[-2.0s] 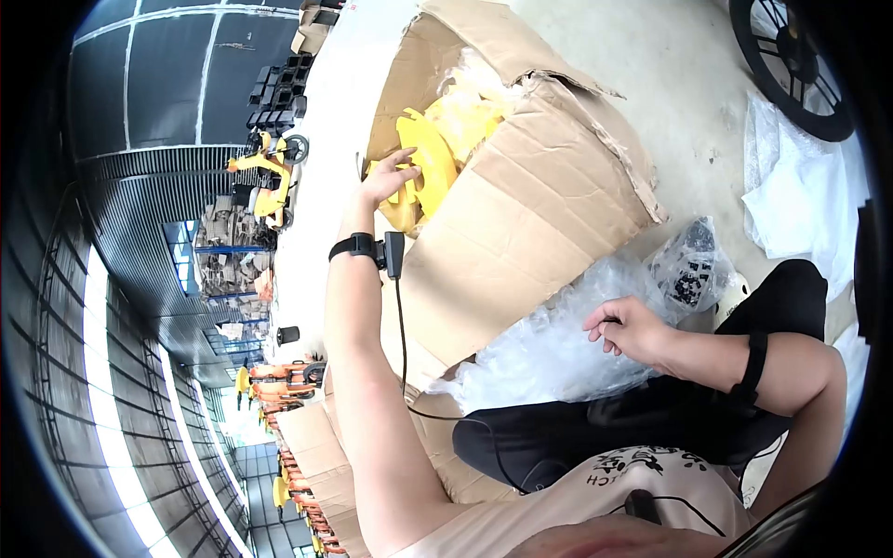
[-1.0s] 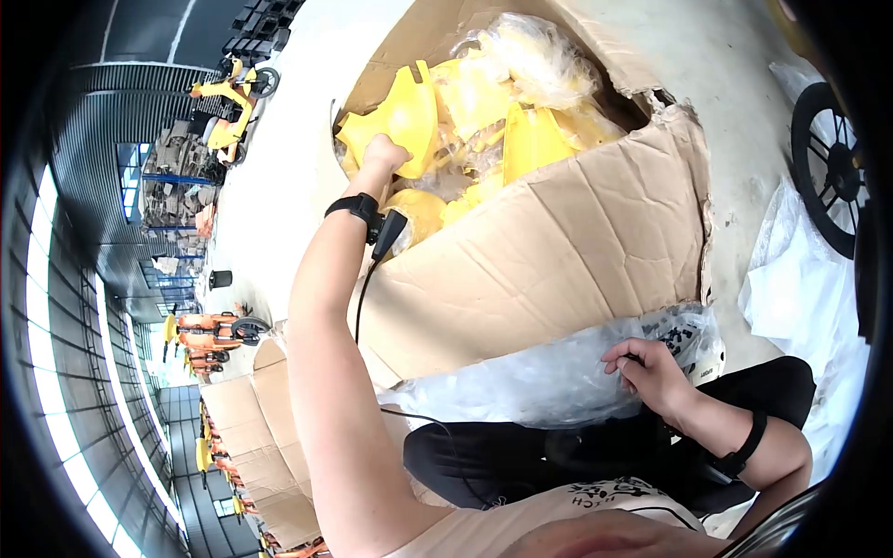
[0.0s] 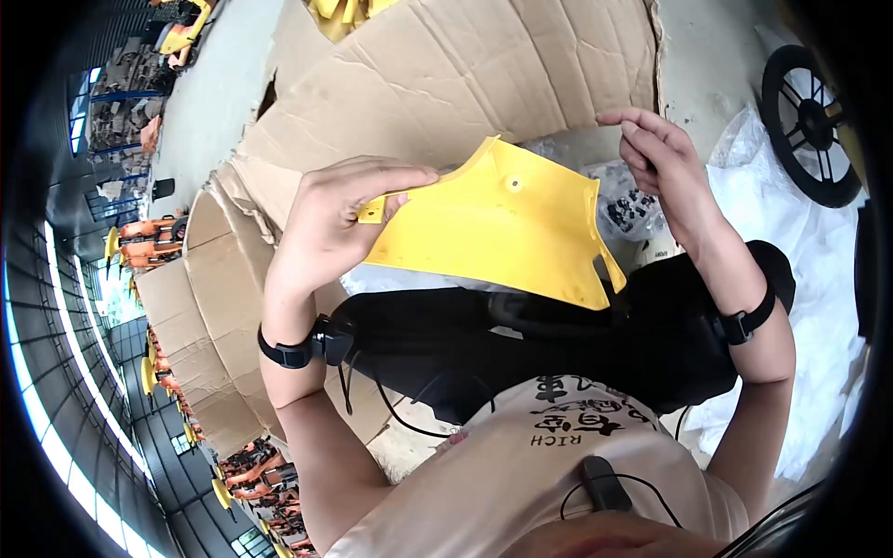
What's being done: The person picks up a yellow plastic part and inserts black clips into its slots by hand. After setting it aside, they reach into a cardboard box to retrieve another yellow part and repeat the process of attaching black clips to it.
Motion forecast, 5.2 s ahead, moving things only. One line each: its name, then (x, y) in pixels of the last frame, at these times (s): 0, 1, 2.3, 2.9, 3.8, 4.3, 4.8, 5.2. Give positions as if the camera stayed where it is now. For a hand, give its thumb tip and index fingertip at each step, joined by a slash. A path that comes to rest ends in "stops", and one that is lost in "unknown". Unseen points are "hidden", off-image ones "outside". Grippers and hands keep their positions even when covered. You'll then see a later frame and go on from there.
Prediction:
yellow plastic fairing panel: (502, 223) (553, 242) (518, 226) (522, 225) (527, 225) (532, 228) stops
black metal clip: hidden hidden (573, 214) (572, 179) (582, 168) (583, 172) (588, 174) (588, 178)
left hand: (400, 198)/(422, 172) (524, 245)/(505, 194) (514, 269)/(480, 204) (512, 274)/(481, 195) (509, 284)/(485, 186) (514, 286)/(490, 187) stops
right hand: (629, 126)/(605, 123) (565, 255)/(580, 254) (579, 185)/(543, 195) (583, 177)/(551, 164) (596, 167)/(575, 163) (600, 176)/(586, 174) (605, 175)/(591, 175) (606, 179)/(592, 179)

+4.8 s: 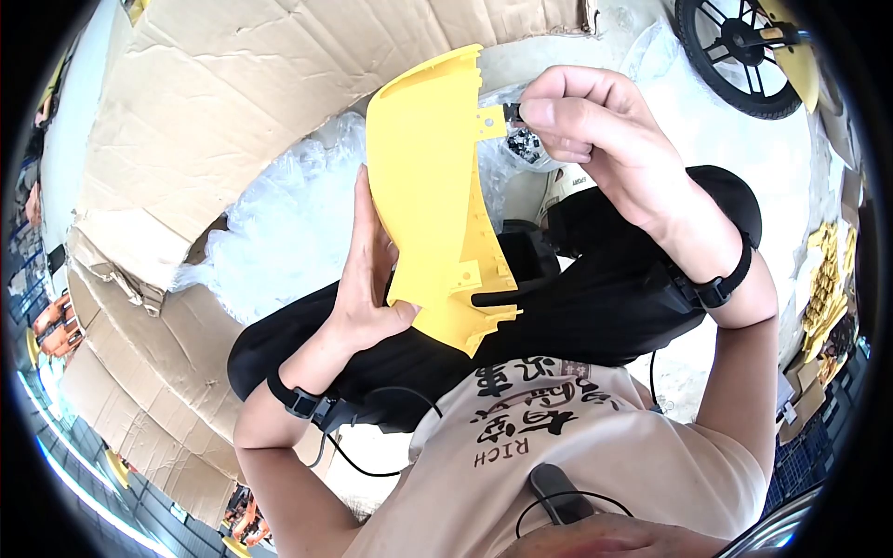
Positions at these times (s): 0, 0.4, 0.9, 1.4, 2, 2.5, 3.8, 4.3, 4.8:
yellow plastic fairing panel: (434, 204) (435, 204) (439, 211) (437, 214) (441, 218) (442, 226) (413, 222) (416, 224) (423, 230)
black metal clip: (512, 113) (511, 119) (503, 132) (498, 137) (485, 150) (486, 139) (427, 93) (434, 98) (432, 98)
black metal clip: hidden hidden hidden hidden hidden hidden (470, 189) (472, 190) (488, 165)
left hand: (426, 294)/(359, 159) (427, 295)/(362, 158) (420, 280)/(370, 163) (434, 257)/(373, 168) (435, 260)/(379, 170) (428, 268)/(377, 165) (389, 261)/(351, 163) (392, 263)/(355, 163) (394, 259)/(368, 168)
right hand: (544, 111)/(516, 113) (544, 117)/(517, 120) (524, 130)/(510, 135) (519, 136)/(506, 141) (502, 149)/(494, 158) (512, 128)/(481, 171) (480, 196)/(435, 155) (480, 199)/(442, 156) (497, 140)/(456, 152)

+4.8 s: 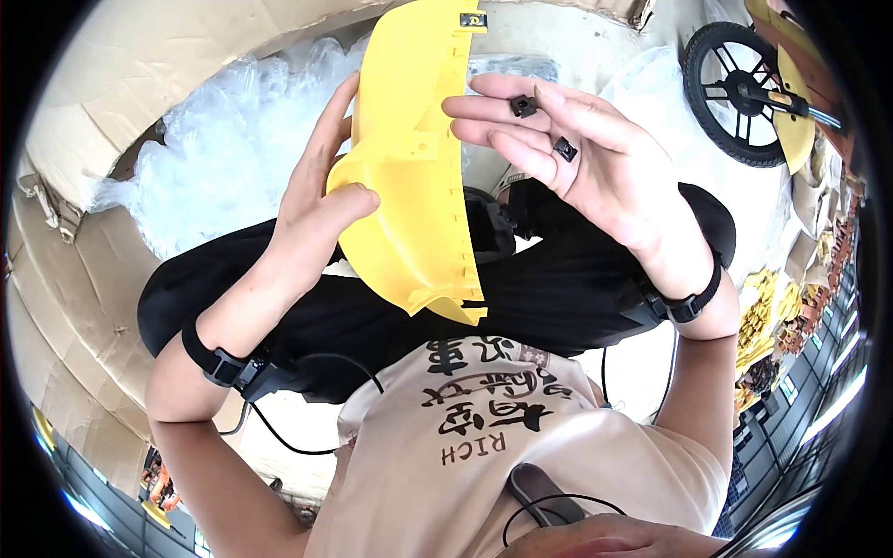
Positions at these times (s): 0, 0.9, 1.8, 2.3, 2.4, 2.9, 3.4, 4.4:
yellow plastic fairing panel: (412, 165) (411, 176) (442, 219) (433, 243) (437, 245) (436, 234) (428, 219) (420, 183)
black metal clip: (473, 20) (462, 10) (518, 29) (534, 56) hidden hidden hidden hidden
black metal clip: (523, 106) (524, 138) (425, 201) (411, 221) (419, 209) (418, 205) (417, 201) hidden
left hand: (372, 191)/(359, 80) (366, 189)/(356, 85) (417, 214)/(401, 103) (423, 245)/(406, 108) (419, 238)/(408, 113) (427, 202)/(408, 109) (412, 209)/(393, 94) (423, 229)/(351, 78)
right hand: (550, 80)/(485, 83) (558, 104)/(493, 116) (446, 197)/(425, 194) (435, 217)/(419, 212) (435, 227)/(430, 218) (446, 209)/(439, 201) (439, 210)/(437, 208) (434, 202)/(421, 183)

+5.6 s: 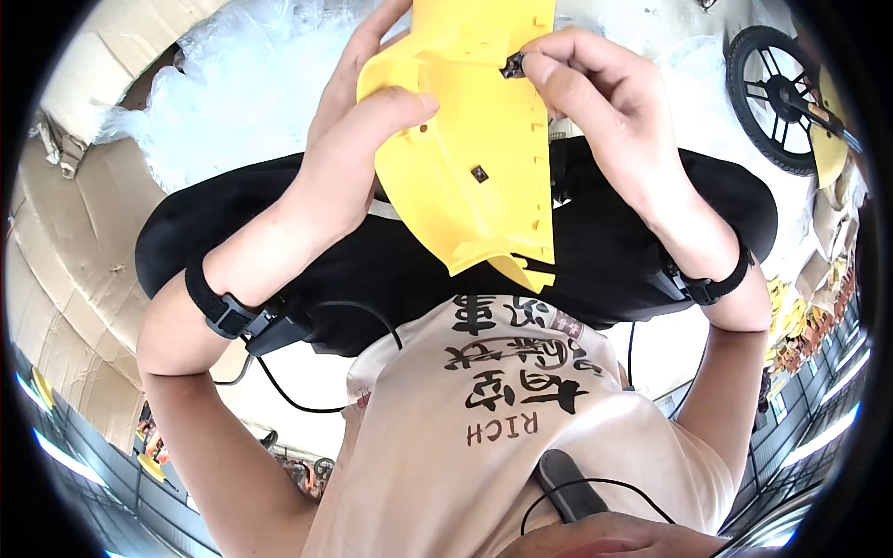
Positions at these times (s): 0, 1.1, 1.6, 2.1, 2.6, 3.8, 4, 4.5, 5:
yellow plastic fairing panel: (472, 126) (485, 85) (490, 95) (459, 114) (448, 101) (460, 140) (464, 142) (453, 139) (468, 146)
black metal clip: (513, 66) (538, 89) (517, 124) (444, 18) outside hidden hidden hidden hidden
black metal clip: (479, 174) (488, 150) (489, 159) (483, 160) hidden (526, 165) (521, 174) (500, 148) (507, 131)
left hand: (438, 91)/(422, 1) (449, 106)/outside (457, 109)/outside (414, 77)/(413, 17) (396, 66)/(414, 39) (407, 79)/(433, 77) (411, 81)/(437, 82) (401, 81)/(434, 82) (413, 84)/(437, 89)
right hand: (537, 70)/(519, 70) (576, 94)/(544, 113) (565, 122)/(522, 137) (508, 160)/(491, 138) (514, 145)/(493, 123) (568, 155)/(547, 140) (562, 166)/(543, 153) (534, 150)/(521, 132) (536, 131)/(519, 107)

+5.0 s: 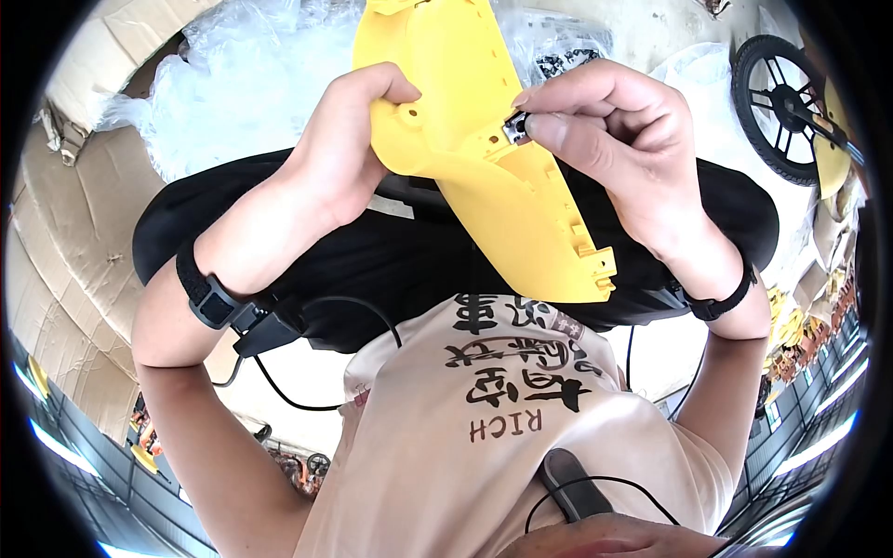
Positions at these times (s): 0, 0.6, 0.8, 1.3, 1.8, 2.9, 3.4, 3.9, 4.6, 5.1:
yellow plastic fairing panel: (474, 142) (459, 143) (460, 152) (482, 188) (466, 186) (474, 163) (467, 115) (450, 99) (411, 78) (408, 67)
black metal clip: hidden hidden hidden hidden hidden (451, 15) outside outside outside outside
black metal clip: (516, 128) (488, 148) (491, 161) (507, 177) (473, 210) (480, 179) (480, 159) (471, 120) (398, 64) (387, 53)
black metal clip: hidden hidden hidden hidden hidden hidden (578, 61) (565, 50) (574, 80) (560, 104)
left hand: (421, 78)/(444, 84) (416, 81)/(441, 86) (417, 92)/(444, 99) (432, 101)/(451, 111) (432, 110)/(452, 118) (429, 85)/(450, 98) (418, 63)/(439, 66) (407, 59)/(431, 62) (337, 42)/(364, 41) (325, 35)/(352, 34)
right hand: (545, 129)/(528, 104) (528, 149)/(516, 138) (523, 157)/(502, 131) (540, 179)/(484, 155) (499, 213)/(466, 194) (516, 167)/(451, 163) (616, 49)/(569, 17) (604, 39)/(547, 0) (591, 80)/(569, 52) (579, 99)/(563, 85)

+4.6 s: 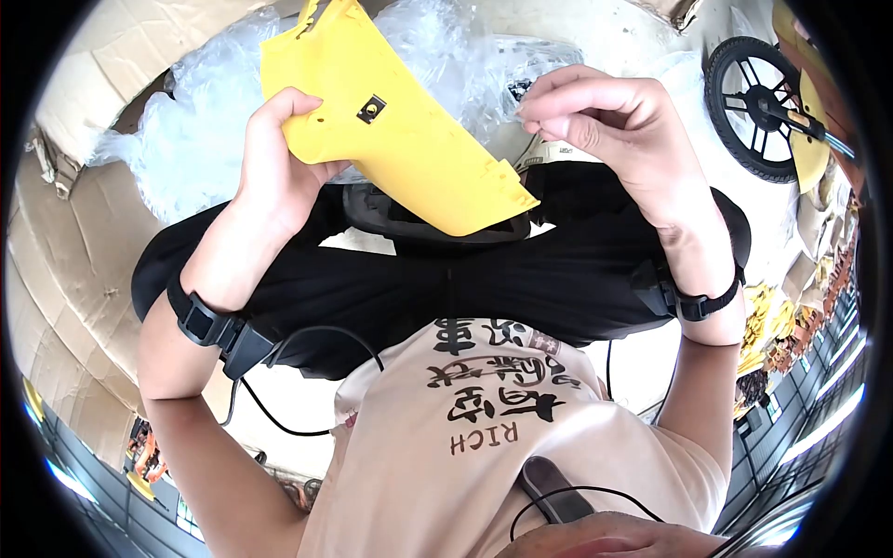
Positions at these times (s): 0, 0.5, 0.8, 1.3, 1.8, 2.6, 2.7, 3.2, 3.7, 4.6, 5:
yellow plastic fairing panel: (384, 123) (381, 112) (379, 114) (380, 122) (376, 121) (381, 121) (382, 124) (403, 119) (428, 147) (357, 184) hidden
black metal clip: (325, 27) (292, 22) (291, 23) (294, 28) (296, 25) (286, 29) (288, 30) (323, 32) (371, 48) (203, 130) hidden
black metal clip: (371, 109) (360, 99) (359, 99) (369, 111) (364, 109) (349, 105) (350, 109) (382, 137) (408, 178) (329, 277) (65, 440)
black metal clip: (532, 123) (519, 147) (521, 145) (501, 166) (484, 172) (499, 188) (496, 195) (504, 207) (499, 253) (479, 325) (109, 334)
left hand: (313, 91)/(339, 87) (302, 85)/(327, 80) (302, 86)/(328, 81) (302, 89)/(322, 83) (302, 83)/(317, 78) (307, 82)/(328, 80) (308, 83)/(329, 81) (336, 92)/(357, 84) (374, 126)/(388, 118) (245, 222)/(282, 163) unknown
right hand: (548, 122)/(527, 95) (536, 143)/(522, 128) (539, 139)/(522, 129) (518, 164)/(507, 154) (497, 170)/(487, 159) (519, 168)/(479, 173) (515, 172)/(477, 177) (595, 158)/(558, 98) outside/(691, 540) unknown

